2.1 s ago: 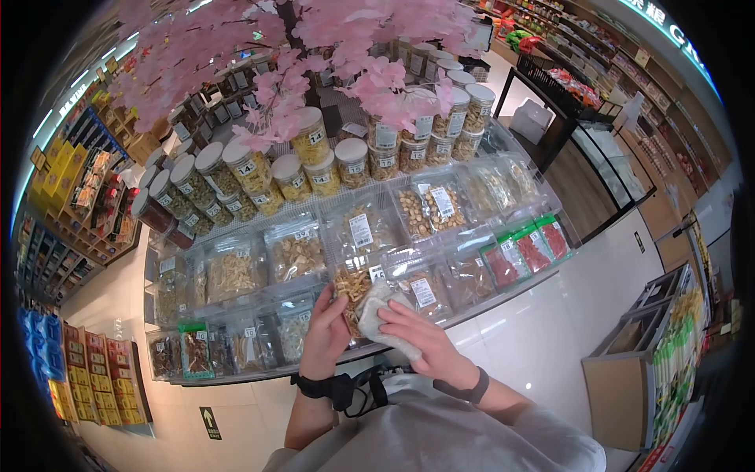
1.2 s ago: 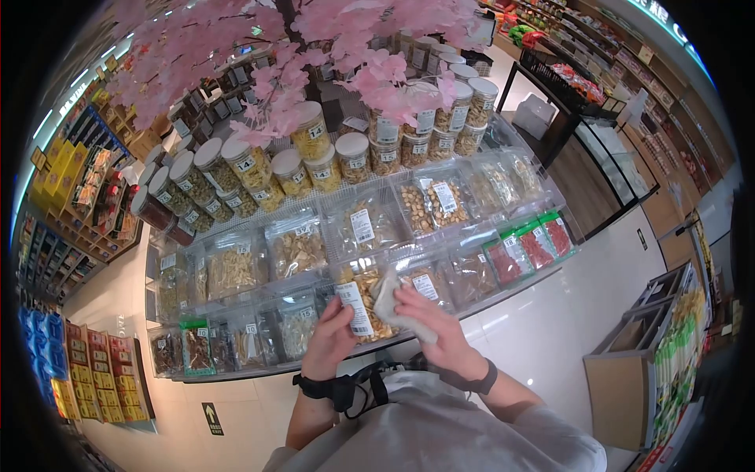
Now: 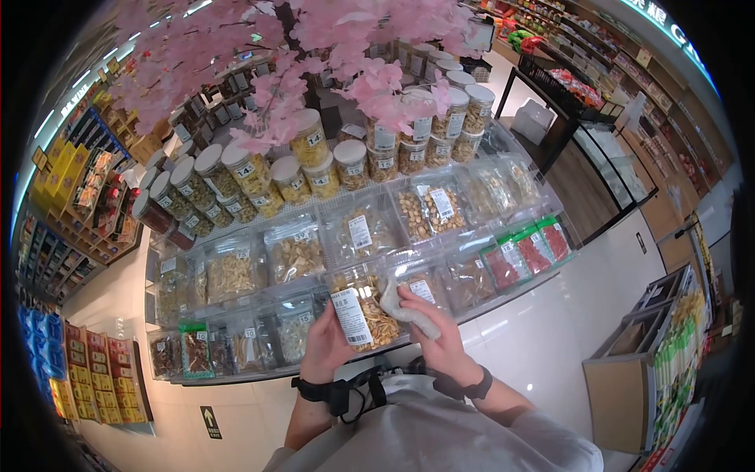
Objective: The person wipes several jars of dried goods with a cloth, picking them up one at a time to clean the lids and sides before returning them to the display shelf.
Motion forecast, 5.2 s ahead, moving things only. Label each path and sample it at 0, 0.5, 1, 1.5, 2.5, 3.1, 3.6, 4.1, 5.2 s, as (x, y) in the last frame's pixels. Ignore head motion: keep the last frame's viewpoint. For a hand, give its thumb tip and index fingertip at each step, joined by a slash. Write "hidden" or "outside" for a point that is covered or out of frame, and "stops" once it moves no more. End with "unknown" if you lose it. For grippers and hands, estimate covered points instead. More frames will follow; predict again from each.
light grey cloth: (401, 309) (363, 327) (380, 295) (413, 293) (403, 296) (386, 203) (368, 175) (367, 184) (320, 169)
clear jar of tan dried slices: (363, 309) (347, 306) (369, 315) (339, 287) (332, 267) (359, 164) (349, 137) (344, 128) (344, 128)
left hand: (322, 299)/(359, 290) (325, 299)/(347, 290) (351, 305)/(359, 287) (306, 283)/(344, 277) (318, 283)/(322, 257) (365, 186)/(340, 153) (344, 158)/(326, 133) (338, 171)/(328, 153) (304, 157)/(298, 145)
right hand: (411, 324)/(401, 301) (393, 350)/(364, 335) (401, 329)/(378, 306) (413, 317)/(401, 291) (415, 306)/(399, 293) (394, 207)/(380, 195) (370, 173)/(364, 162) (369, 187)/(362, 178) (318, 171)/(312, 164)

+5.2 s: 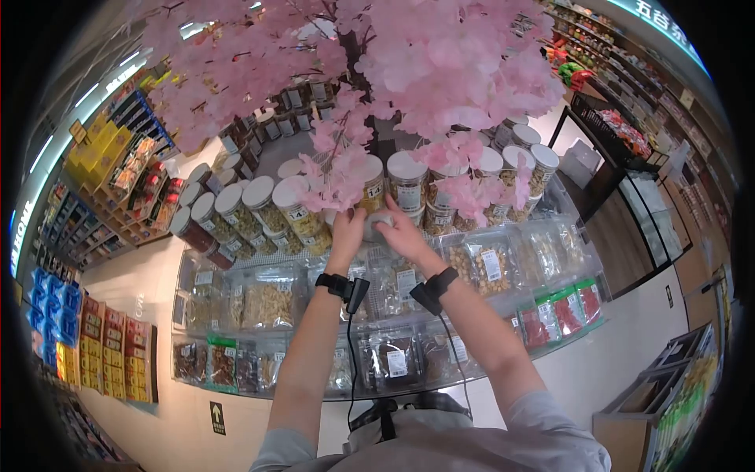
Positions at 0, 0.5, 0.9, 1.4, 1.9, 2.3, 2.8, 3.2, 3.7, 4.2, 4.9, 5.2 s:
light grey cloth: (377, 224) (374, 291) (405, 343) (362, 349) (391, 356) (397, 367) (414, 378) (424, 374) (396, 388) (390, 387) (422, 354) (397, 381)
clear jar of yellow dried flowers: (367, 184) (356, 231) (340, 316) (347, 349) (376, 354) (383, 358) (383, 363) (397, 376) (371, 362) (366, 360) (387, 376) (376, 373)
left hand: (362, 208)/(355, 192) (370, 263)/(339, 229) (363, 334)/(337, 298) (359, 370)/(342, 326) (393, 379)/(374, 334) (399, 380)/(378, 341) (398, 385)/(369, 344) (393, 390)/(390, 360) (350, 364)/(372, 349) (346, 357)/(371, 348) (360, 363)/(391, 357) (352, 359)/(380, 352)
right hand: (375, 227)/(369, 216) (379, 295)/(369, 280) (406, 360)/(399, 340) (377, 383)/(353, 361) (411, 385)/(382, 366) (412, 393)/(391, 380) (432, 394)/(415, 382) (438, 381)/(432, 364) (416, 404)/(398, 396) (406, 408)/(389, 400) (430, 371)/(421, 353) (411, 406)/(397, 394)

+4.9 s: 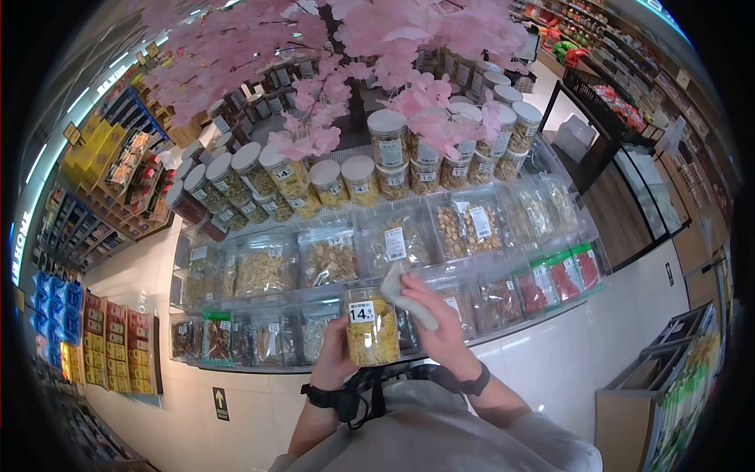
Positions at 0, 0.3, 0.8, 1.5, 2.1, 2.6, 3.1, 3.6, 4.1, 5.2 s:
light grey cloth: (403, 296) (378, 326) (395, 302) (377, 331) (384, 308) (375, 332) (383, 329) (413, 293) (385, 308) (388, 332)
clear jar of yellow dried flowers: (372, 327) (360, 323) (379, 328) (360, 315) (367, 321) (363, 303) (367, 306) (383, 319) (375, 317) (376, 296)
left hand: (344, 313)/(376, 308) (335, 308)/(365, 303) (353, 310)/(378, 303) (350, 305)/(354, 287) (341, 306)/(367, 298) (343, 301)/(368, 291) (349, 303)/(367, 290) (357, 314)/(375, 297) (355, 309)/(367, 291) (351, 301)/(379, 291)
right hand: (414, 316)/(402, 295) (394, 354)/(378, 340) (409, 325)/(396, 306) (398, 358)/(378, 346) (402, 333)/(385, 319) (401, 359)/(379, 347) (400, 357)/(386, 345) (424, 308)/(414, 290) (406, 336)/(385, 323) (395, 354)/(379, 337)

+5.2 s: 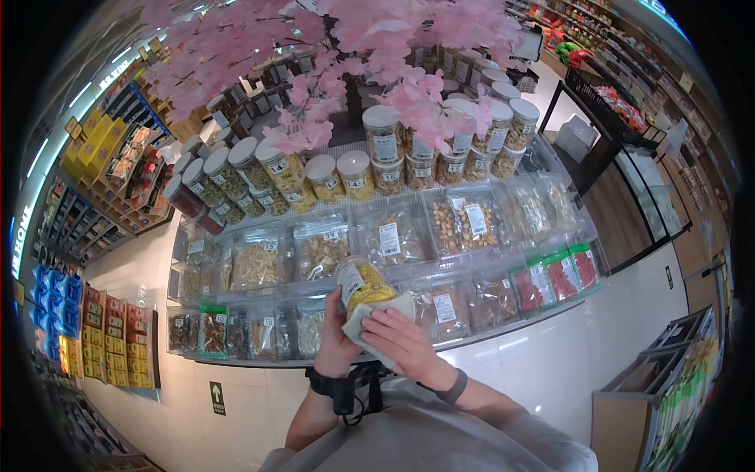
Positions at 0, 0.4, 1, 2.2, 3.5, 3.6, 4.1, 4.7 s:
light grey cloth: (376, 326) (379, 326) (406, 302) (354, 190) (297, 194) (292, 193) (276, 242) (378, 259)
clear jar of yellow dried flowers: (365, 289) (358, 288) (347, 248) (344, 145) (339, 149) stops
clear jar of yellow dried flowers: (280, 163) (280, 163) (280, 163) (280, 163) (280, 163) (280, 159) (255, 193) (307, 296)
left hand: (340, 294)/(369, 285) (341, 297)/(359, 285) (359, 274)/(315, 229) (337, 176)/(322, 154) (268, 192)/(260, 176) (269, 191)/(260, 174) (264, 219)/(253, 202) (323, 318)/(307, 290)
right hand: (384, 348)/(367, 331) (390, 349)/(371, 335) (415, 309)/(404, 293) (359, 190)/(354, 178) (302, 192)/(298, 182) (296, 192)/(291, 181) (286, 246)/(273, 232) (380, 272)/(379, 247)

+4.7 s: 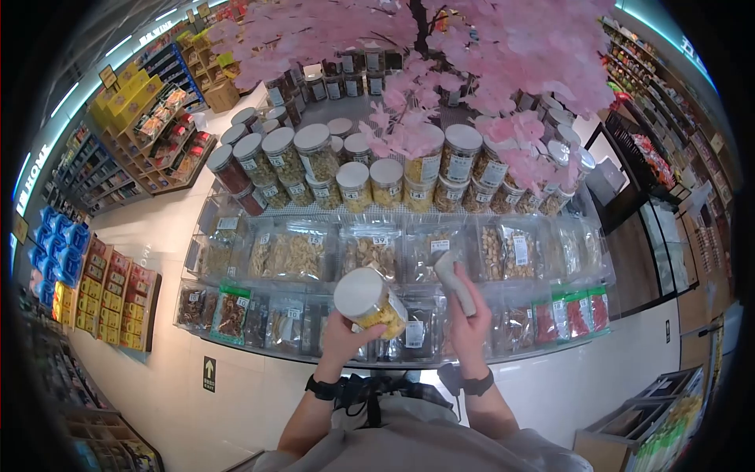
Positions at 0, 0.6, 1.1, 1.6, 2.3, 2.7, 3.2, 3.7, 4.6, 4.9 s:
light grey cloth: (453, 280) (385, 321) (356, 306) (311, 338) (320, 324) (379, 319) (365, 307) (346, 304) (346, 313) (352, 322)
clear jar of yellow dried flowers: (370, 303) (372, 332) (325, 322) (320, 319) (318, 325) (326, 319) (341, 326) (336, 323) (336, 318) (326, 320)
left hand: (383, 328)/(367, 296) (364, 326)/(370, 309) (334, 349)/(320, 308) (333, 344)/(318, 303) (337, 345)/(317, 304) (331, 341)/(329, 310) (327, 333)/(339, 311) (327, 328)/(328, 303) (325, 330)/(330, 302) (315, 331)/(321, 300)
right hand: (452, 293)/(456, 269) (391, 347)/(377, 332) (362, 322)/(352, 298) (332, 364)/(306, 346) (332, 353)/(314, 335) (378, 335)/(374, 312) (368, 322)/(365, 298) (352, 324)/(340, 302) (359, 332)/(341, 309) (360, 339)/(349, 318)

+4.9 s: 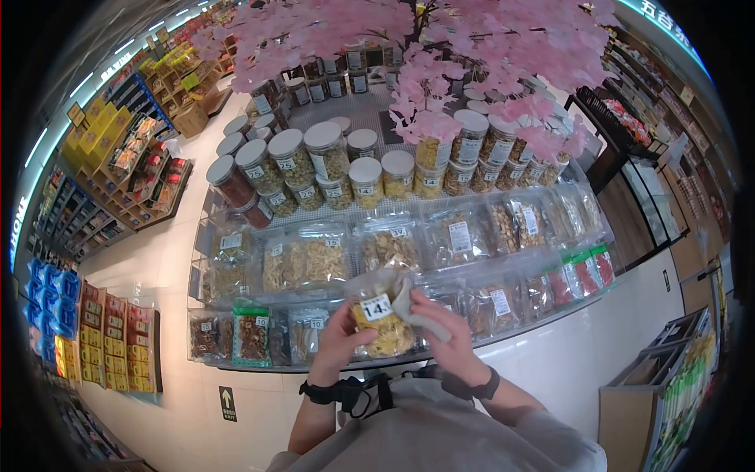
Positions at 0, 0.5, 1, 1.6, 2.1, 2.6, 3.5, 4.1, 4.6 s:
light grey cloth: (413, 310) (403, 298) (388, 305) (422, 303) (408, 297) (396, 311) (417, 310) (392, 318) (398, 305)
clear jar of yellow dried flowers: (382, 316) (387, 320) (372, 308) (382, 308) (391, 319) (368, 308) (374, 308) (362, 297) (370, 297)
left hand: (371, 330)/(368, 297) (389, 334)/(377, 301) (374, 318)/(361, 290) (357, 322)/(369, 295) (380, 332)/(376, 297) (363, 318)/(357, 288) (357, 319)/(361, 292) (359, 313)/(350, 286) (367, 314)/(355, 284)
right hand: (423, 327)/(410, 307) (421, 317)/(406, 295) (405, 327)/(386, 311) (429, 323)/(419, 299) (420, 313)/(406, 293) (417, 327)/(398, 312) (425, 330)/(413, 306) (414, 342)/(386, 325) (419, 332)/(392, 309)

